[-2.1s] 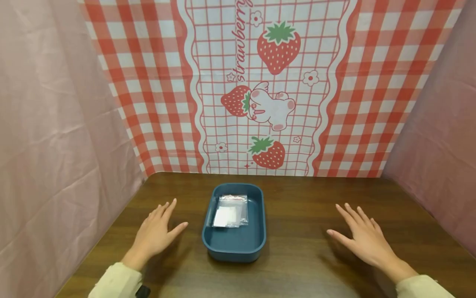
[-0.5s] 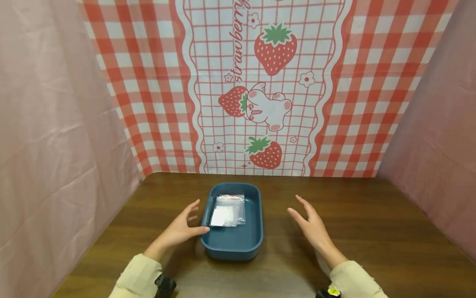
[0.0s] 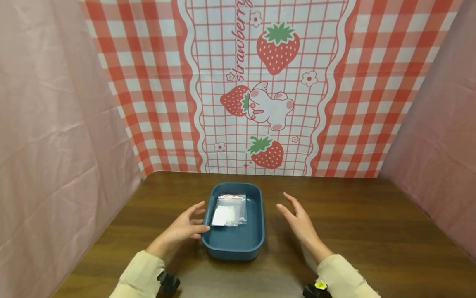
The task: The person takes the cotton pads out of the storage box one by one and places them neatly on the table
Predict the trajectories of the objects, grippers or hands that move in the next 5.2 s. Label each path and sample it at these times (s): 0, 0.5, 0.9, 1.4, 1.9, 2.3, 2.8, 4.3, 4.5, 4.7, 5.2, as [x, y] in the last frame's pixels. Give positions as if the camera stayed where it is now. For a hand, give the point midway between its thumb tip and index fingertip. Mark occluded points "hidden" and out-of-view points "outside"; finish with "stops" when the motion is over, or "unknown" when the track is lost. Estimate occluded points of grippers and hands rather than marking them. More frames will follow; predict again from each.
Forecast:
cotton pad in clear zip bag: [230, 210] [230, 210] [230, 210] [230, 210] [230, 210] [230, 210] [230, 210] [226, 207] [226, 205] [227, 202] [240, 198]
right hand: [284, 198] [273, 196] [265, 190] [253, 184] [243, 183] [238, 180] [232, 183] [226, 207] [226, 204] [228, 202] [242, 199]

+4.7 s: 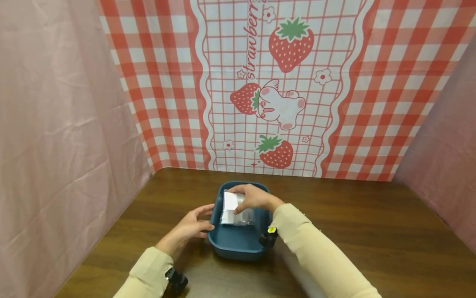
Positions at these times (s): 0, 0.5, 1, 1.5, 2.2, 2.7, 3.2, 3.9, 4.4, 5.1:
cotton pad in clear zip bag: [235, 201] [248, 198] [267, 191] [278, 194] [283, 207] [282, 208] [282, 209] stops
right hand: [235, 202] [249, 198] [268, 191] [281, 194] [287, 207] [287, 211] [287, 205] [274, 191] [260, 186] [243, 183]

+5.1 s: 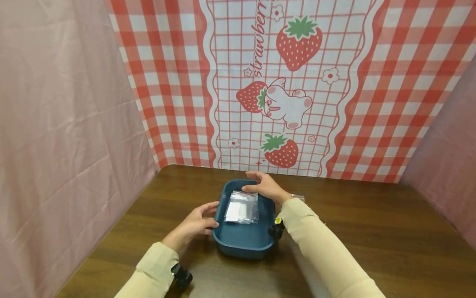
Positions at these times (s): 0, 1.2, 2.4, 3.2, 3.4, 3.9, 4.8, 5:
cotton pad in clear zip bag: [242, 208] [239, 208] [256, 188] [300, 191] [308, 197] [318, 208] [322, 212] [322, 212]
right hand: [248, 181] [238, 204] [257, 187] [299, 190] [306, 196] [316, 207] [322, 215] [322, 215]

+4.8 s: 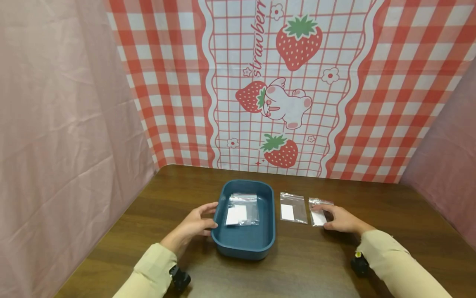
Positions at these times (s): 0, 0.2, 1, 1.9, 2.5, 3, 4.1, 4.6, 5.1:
cotton pad in clear zip bag: [242, 210] [242, 210] [242, 210] [242, 210] [242, 210] [242, 210] [237, 211] [237, 208] [238, 200]
right hand: [321, 216] [321, 216] [303, 208] [271, 195] [250, 187] [242, 180] [235, 212] [236, 208] [237, 199]

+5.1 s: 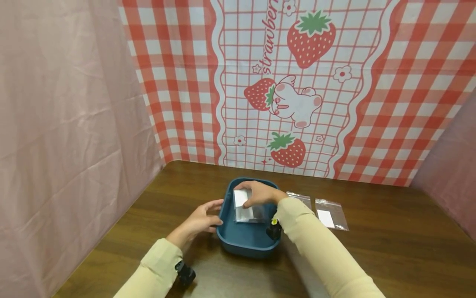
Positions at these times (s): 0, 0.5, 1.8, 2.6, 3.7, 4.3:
cotton pad in clear zip bag: [244, 199] [257, 194] [339, 219] [368, 225] stops
right hand: [243, 198] [256, 195] [333, 217] [364, 224] [360, 223] [349, 222]

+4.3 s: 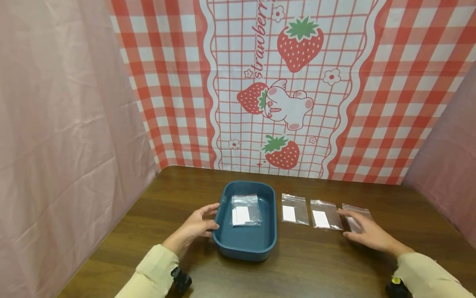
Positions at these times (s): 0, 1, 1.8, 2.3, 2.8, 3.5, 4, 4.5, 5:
cotton pad in clear zip bag: [246, 211] [246, 211] [246, 211] [246, 211] [246, 211] [246, 211] [241, 211] [242, 210] [245, 195]
right hand: [343, 222] [308, 208] [278, 187] [261, 179] [246, 175] [239, 198] [242, 213] [243, 210] [244, 195]

